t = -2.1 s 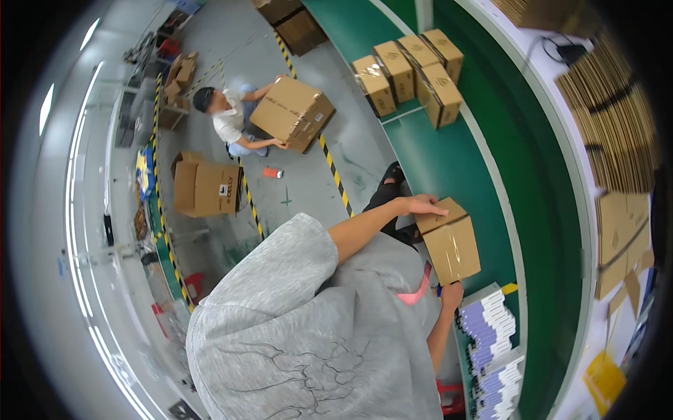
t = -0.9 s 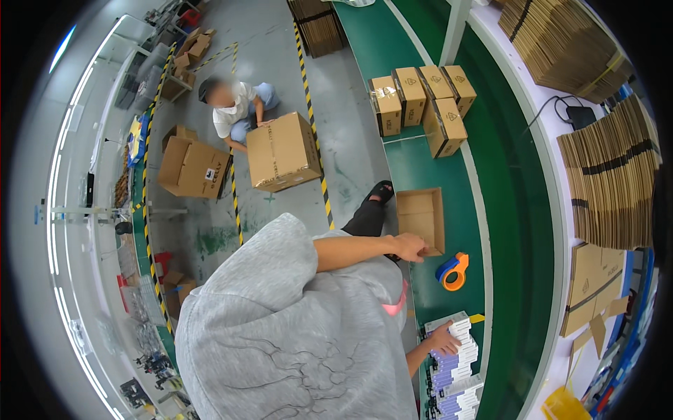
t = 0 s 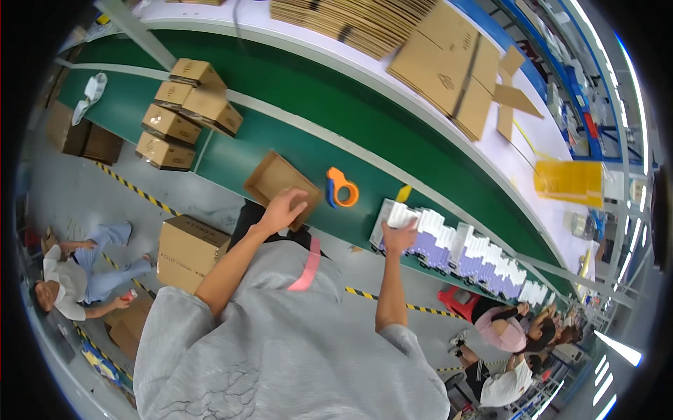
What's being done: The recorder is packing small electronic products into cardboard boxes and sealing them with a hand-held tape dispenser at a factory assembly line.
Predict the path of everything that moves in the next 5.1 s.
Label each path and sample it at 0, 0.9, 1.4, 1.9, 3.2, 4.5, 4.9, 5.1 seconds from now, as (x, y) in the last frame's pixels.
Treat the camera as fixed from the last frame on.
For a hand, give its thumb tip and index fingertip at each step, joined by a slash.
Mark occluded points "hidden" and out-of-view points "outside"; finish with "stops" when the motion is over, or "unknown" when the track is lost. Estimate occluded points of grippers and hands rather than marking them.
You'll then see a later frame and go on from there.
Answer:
small brown cardboard box: (282, 187) (258, 177) (272, 181) (268, 187) (283, 180) (275, 177) stops
orange and blue tape dispenser: (340, 189) (340, 189) (340, 189) (340, 189) (341, 183) (302, 192) (296, 190) (289, 185)
bunch of white and purple product packs: (395, 225) (271, 173) (263, 182) (266, 187) hidden hidden hidden hidden
left hand: (303, 204)/(300, 193) (256, 173)/(259, 165) (255, 176)/(256, 171) (248, 199)/(254, 175) (282, 167)/(267, 147) (287, 175)/(287, 180) (266, 170)/(268, 170) (259, 164)/(262, 164)
right hand: (384, 224)/(418, 219) (265, 202)/(288, 161) (263, 210)/(262, 183) (333, 206)/(328, 210) (323, 193)/(334, 186) (301, 194)/(307, 200) (296, 190)/(306, 201) (286, 183)/(301, 197)

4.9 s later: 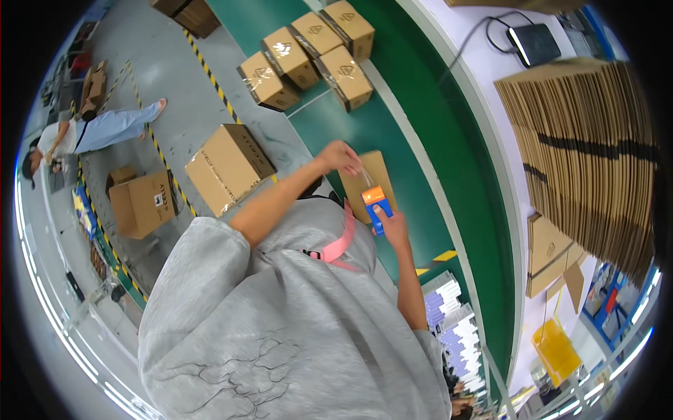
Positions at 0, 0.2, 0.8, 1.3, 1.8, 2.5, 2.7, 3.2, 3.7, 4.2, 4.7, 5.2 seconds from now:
small brown cardboard box: (366, 181) (366, 181) (367, 187) (367, 188) (372, 188) (371, 191) (373, 191) (361, 180) (364, 138) (318, 99) stops
orange and blue tape dispenser: (376, 207) (373, 199) (372, 191) (369, 194) (372, 219) (373, 242) (370, 240) (374, 217) (365, 181) (354, 202) (366, 221) (376, 261)
left hand: (360, 167)/(362, 168) (356, 154)/(358, 155) (359, 158)/(359, 156) (365, 155)/(361, 155) (379, 152)/(377, 148) (376, 152)/(372, 151) (377, 151)/(370, 154) (365, 136)/(357, 139) (351, 159)/(373, 119) (299, 98)/(336, 96) (315, 378)/(312, 373) (500, 328)/(506, 322)
right hand: (376, 207)/(377, 219) (372, 195)/(375, 213) (369, 186)/(376, 204) (369, 188)/(374, 200) (374, 211)/(371, 225) (374, 236)/(378, 252) (370, 229)/(370, 244) (379, 211)/(368, 219) (366, 179)/(357, 182) (357, 200)/(346, 202) (371, 222)/(359, 218) (382, 264)/(370, 258)

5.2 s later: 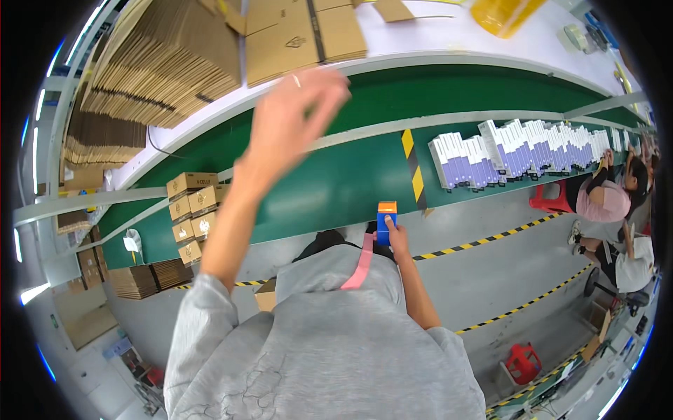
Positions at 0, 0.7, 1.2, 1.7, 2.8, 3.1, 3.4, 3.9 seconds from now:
orange and blue tape dispenser: (386, 222) (386, 200) (356, 198) (372, 176) (367, 199) (373, 214) (365, 213) (380, 196)
small brown cardboard box: (305, 35) (233, 50) (288, 210) (333, 204) (324, 207) (330, 210) (323, 211) (331, 206)
left hand: (338, 108)/(336, 98) (203, 123)/(211, 124) (288, 260)/(289, 257) (300, 244)/(302, 231) (299, 204)/(294, 203) (314, 223)/(300, 200) (312, 236)/(302, 214) (320, 237)/(307, 215)
right hand: (388, 217)/(382, 226) (388, 195)/(381, 206) (356, 195)/(351, 202) (352, 176)/(357, 186) (357, 220)/(362, 221) (357, 222)/(365, 220) (352, 214)/(357, 217) (359, 208)/(373, 209)

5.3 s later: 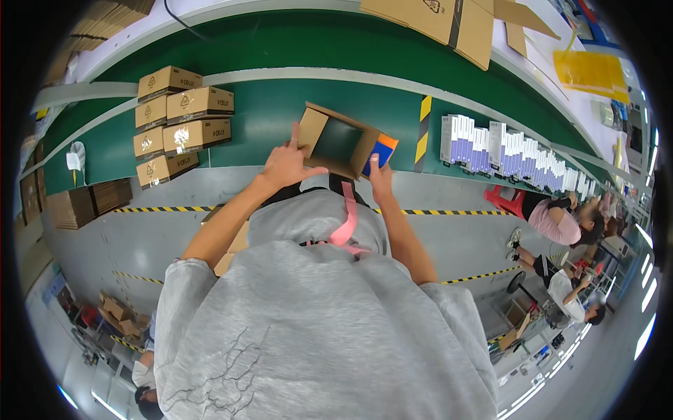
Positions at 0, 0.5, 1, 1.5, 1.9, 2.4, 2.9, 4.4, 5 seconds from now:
orange and blue tape dispenser: (381, 154) (366, 161) (359, 108) (359, 139) (354, 159) (348, 156) (350, 158) (374, 194) (403, 144)
small brown cardboard box: (338, 142) (329, 136) (335, 152) (337, 148) (334, 143) (335, 145) (343, 150) (351, 157) (353, 130)
left hand: (323, 172)/(306, 147) (318, 140)/(289, 122) (330, 152)/(313, 118) (334, 133)/(316, 120) (337, 143)/(335, 142) (314, 113)/(313, 113) (323, 121)/(324, 128) (336, 121)/(339, 117) (325, 126)/(326, 114)
right hand: (366, 153)/(369, 153) (364, 156)/(361, 160) (348, 120)/(360, 113) (355, 145)/(359, 150) (351, 163)/(353, 166) (344, 159)/(354, 169) (345, 156)/(358, 168) (367, 195)/(378, 205) (399, 161)/(409, 152)

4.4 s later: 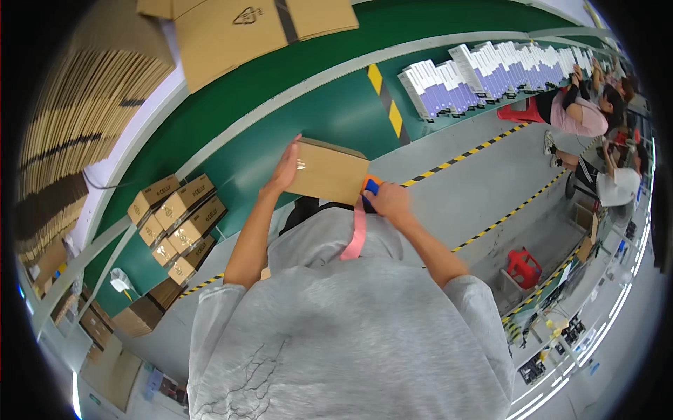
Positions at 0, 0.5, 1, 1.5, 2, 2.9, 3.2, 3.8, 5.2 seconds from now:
orange and blue tape dispenser: (371, 192) (373, 127) (371, 117) stops
small brown cardboard box: (328, 172) (304, 157) (292, 174) (293, 176) (300, 180) (301, 182) (287, 184) (296, 177) (307, 171)
bunch of white and purple product packs: (476, 69) (476, 69) (476, 70) (474, 65) (471, 64) (301, 169) (280, 195) (287, 181) hidden
left hand: (296, 147)/(301, 139) (282, 165)/(279, 152) (315, 186)/(309, 180) (322, 184)/(313, 180) (331, 171)/(321, 170) (289, 191)/(281, 182) (273, 196)/(273, 193) (277, 193)/(269, 182) (304, 171)/(284, 166)
right hand: (365, 196)/(381, 198) (379, 145)/(384, 131) (489, 88)/(497, 96) (491, 83)/(496, 90) (458, 77)/(478, 55) (336, 187)/(320, 132) (314, 200)/(278, 172) (312, 186)/(299, 176) (328, 177)/(311, 157)

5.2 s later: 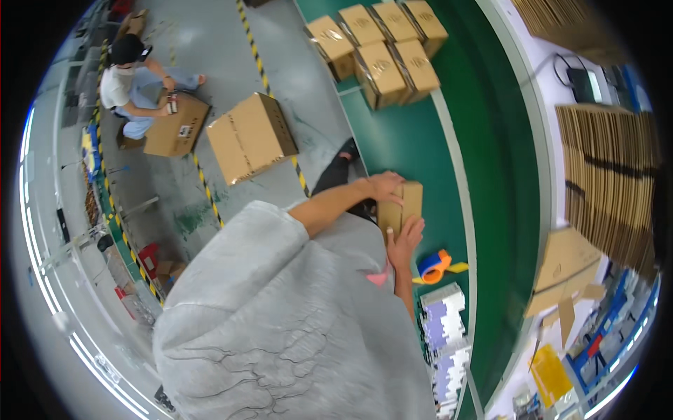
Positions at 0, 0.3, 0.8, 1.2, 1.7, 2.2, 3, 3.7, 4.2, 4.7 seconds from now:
orange and blue tape dispenser: (433, 267) (433, 267) (441, 252) (401, 239) (403, 233) (403, 230) (398, 222) (394, 223) (388, 279) (383, 253)
left hand: (400, 206)/(403, 181) (398, 201)/(399, 177) (393, 199)/(399, 176) (407, 203)/(410, 189) (405, 209)/(400, 208) (403, 186)/(402, 188) (396, 175)/(398, 171) (405, 190)/(399, 182) (405, 183)/(407, 175) (401, 176)/(401, 171)
right hand: (393, 230)/(414, 218) (417, 249)/(425, 246) (438, 252)/(438, 253) (401, 239)/(402, 237) (401, 235)/(401, 237) (404, 232)/(401, 237) (400, 221)/(400, 230) (396, 212)/(394, 222) (390, 272)/(387, 283) (384, 248)/(385, 259)

